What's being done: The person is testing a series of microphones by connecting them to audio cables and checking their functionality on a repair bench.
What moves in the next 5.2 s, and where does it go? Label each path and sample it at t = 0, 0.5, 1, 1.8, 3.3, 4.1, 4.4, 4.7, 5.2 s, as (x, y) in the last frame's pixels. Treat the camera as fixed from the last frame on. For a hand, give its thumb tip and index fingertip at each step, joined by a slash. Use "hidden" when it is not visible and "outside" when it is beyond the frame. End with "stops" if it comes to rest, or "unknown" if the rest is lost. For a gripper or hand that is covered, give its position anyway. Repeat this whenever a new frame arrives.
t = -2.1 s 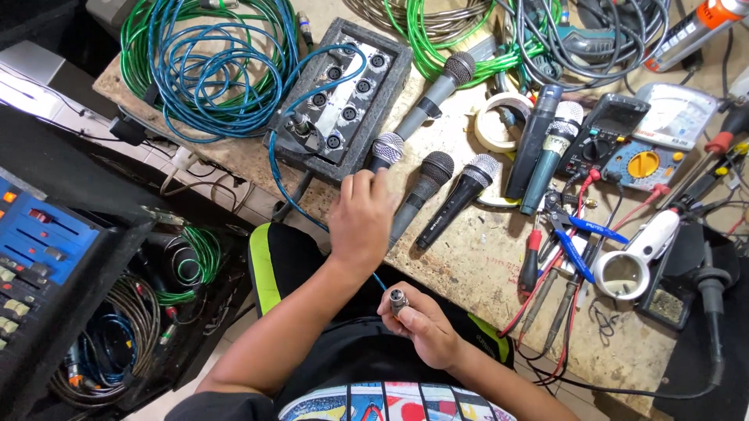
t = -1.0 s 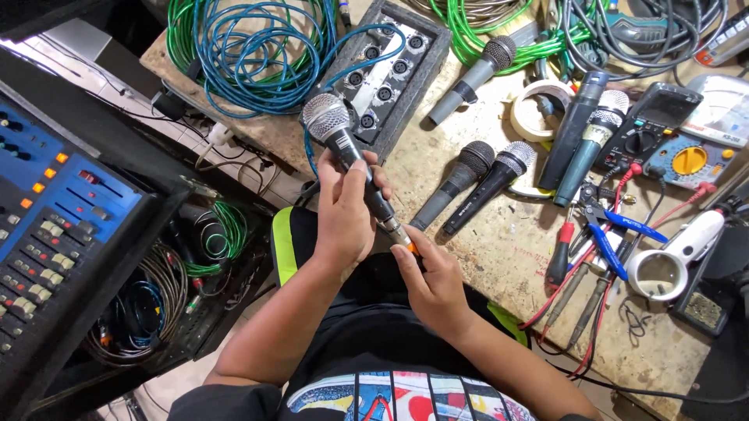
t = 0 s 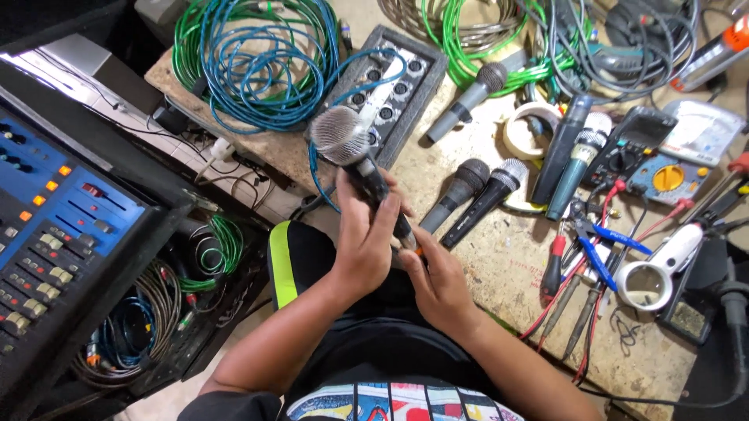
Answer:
black microphone body with worn paint: (377, 191) (431, 333) (438, 343) (427, 331) (417, 235) (420, 257) (414, 270) (408, 286) (397, 276)
silver mesh microphone grille: (339, 134) hidden hidden hidden (436, 206) (439, 245) (432, 263) (423, 281) (410, 266)
blue audio cable with orange XLR plug: (411, 242) (425, 314) (429, 322) (422, 315) (349, 212) (345, 211) (336, 205) stops
left hand: (393, 199)/(379, 174) outside/(479, 406) outside/(486, 419) outside/(482, 410) (428, 247)/(427, 208) (426, 266)/(439, 225) (422, 276)/(432, 244) (413, 283)/(422, 256) (406, 278)/(410, 246)
right hand: (401, 254)/(402, 223) (430, 322)/(424, 301) (421, 318)/(421, 300) (416, 316)/(414, 297) (467, 254)/(479, 219) (445, 268)/(463, 223) (439, 283)/(454, 243) (433, 295)/(441, 257) (418, 282)/(429, 245)

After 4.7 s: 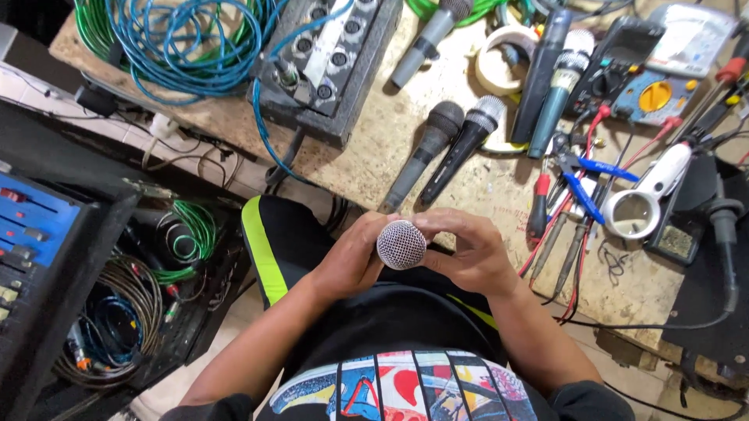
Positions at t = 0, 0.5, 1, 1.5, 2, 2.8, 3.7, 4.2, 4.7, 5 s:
black microphone body with worn paint: (386, 251) (374, 242) (392, 217) (376, 240) (367, 236) (382, 240) (394, 241) (400, 241) (406, 244) (406, 243)
silver mesh microphone grille: (400, 244) (386, 229) (419, 193) (427, 222) (425, 219) (437, 231) (451, 237) (456, 239) stops
blue audio cable with orange XLR plug: (293, 175) (294, 177) (314, 213) (316, 260) (300, 254) (298, 245) (301, 239) stops
left hand: (391, 247)/(397, 218) (384, 242)/(383, 208) (397, 231)/(399, 181) (411, 244)/(394, 231) (405, 250)/(393, 230) (415, 260)/(415, 232) (424, 263)/(423, 237) (429, 268)/(428, 239) (432, 267)/(434, 240) (437, 268)/(436, 238)
right hand: (412, 258)/(416, 217) (396, 246)/(403, 205) (422, 217)/(431, 169) (408, 213)/(410, 210) (429, 232)/(418, 197) (439, 242)/(430, 215) (455, 254)/(452, 215) (463, 241)/(452, 211) (456, 253)/(450, 224) (455, 271)/(455, 234)

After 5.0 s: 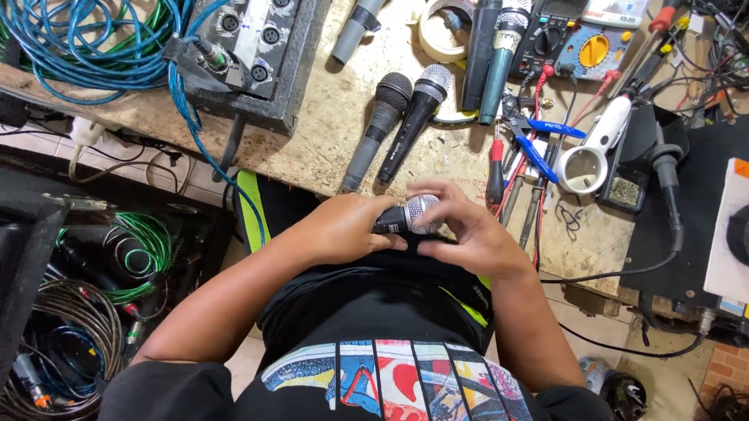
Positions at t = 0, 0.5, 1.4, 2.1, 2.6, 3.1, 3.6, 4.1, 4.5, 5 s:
black microphone body with worn paint: (367, 223) (370, 222) (345, 178) (336, 115) (334, 123) stops
silver mesh microphone grille: (424, 214) (435, 209) (446, 201) (466, 193) (430, 202) (441, 285) (430, 311) (427, 242) (431, 204) (429, 210)
blue audio cable with orange XLR plug: (262, 234) (262, 230) (258, 206) (262, 210) (292, 182) stops
left hand: (402, 244)/(399, 215) (401, 245)/(389, 223) (362, 203)/(344, 171) (349, 136)/(330, 101) (442, 235)/(440, 172) (440, 318)/(452, 254) (421, 330)/(435, 272) (422, 259)/(449, 218) (445, 232)/(443, 184) (432, 229)/(439, 185)
right hand: (419, 245)/(415, 208) (430, 230)/(426, 195) (440, 221)/(456, 184) (490, 182)/(461, 185) (455, 196)/(432, 200) (419, 289)/(427, 263) (415, 319)/(429, 299) (432, 249)/(431, 216) (457, 235)/(480, 206) (449, 234)/(452, 201)

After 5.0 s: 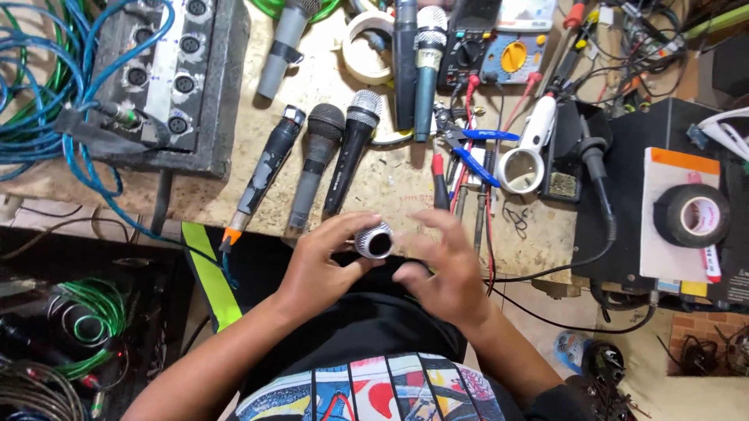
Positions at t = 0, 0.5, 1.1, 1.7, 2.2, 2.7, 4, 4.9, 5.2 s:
silver mesh microphone grille: (374, 241) (376, 229) (369, 197) (357, 192) (278, 105) (196, 100) (298, 161) (331, 175) (339, 184)
small red and black screwdriver: (440, 181) (442, 177) (430, 206) (430, 206) (430, 206) (430, 206) (430, 206) hidden hidden
long red and black screwdriver: (575, 16) (575, 16) (575, 16) outside outside (340, 158) hidden (381, 217) (373, 216)
thin metal file: (554, 64) (554, 64) (554, 64) (540, 86) (541, 144) (544, 282) (540, 133) stops
left hand: (381, 258)/(380, 215) (388, 255)/(376, 207) (383, 224)/(367, 175) (370, 225)/(354, 164) (267, 134)/(269, 69) (195, 123)/(201, 34) (259, 148)/(308, 131) (353, 177)/(339, 134) (370, 190)/(352, 140)
right hand: (395, 264)/(395, 229) (432, 183)/(441, 167) (510, 109)/(512, 106) (556, 44)/(571, 40) outside (425, 214)/(414, 172) (472, 168)/(446, 163) (354, 200)/(355, 185) (366, 202)/(354, 186)

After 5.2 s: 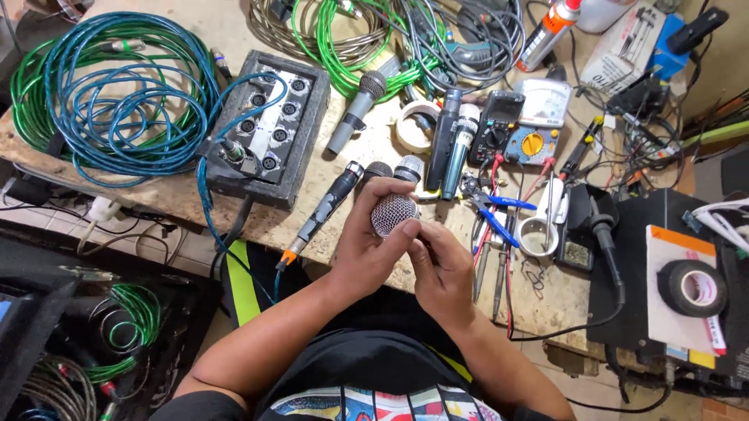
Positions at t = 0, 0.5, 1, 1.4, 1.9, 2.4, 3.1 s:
silver mesh microphone grille: (394, 216) (449, 206) (458, 209) (460, 226) (601, 227) (546, 274) (511, 263)
long red and black screwdriver: (419, 242) hidden hidden hidden (449, 226) (467, 238) (479, 206)
left hand: (418, 223)/(408, 186) (490, 219)/(466, 181) (495, 221)/(472, 188) (484, 255)/(468, 163) (451, 235)/(458, 223) (472, 247)/(474, 237) (477, 217)/(480, 212)
right hand: (410, 235)/(401, 223) (446, 232)/(438, 222) (492, 241)/(472, 204) (479, 264)/(455, 202) (587, 253)/(590, 197) (558, 276)/(553, 259) (488, 268)/(518, 247)

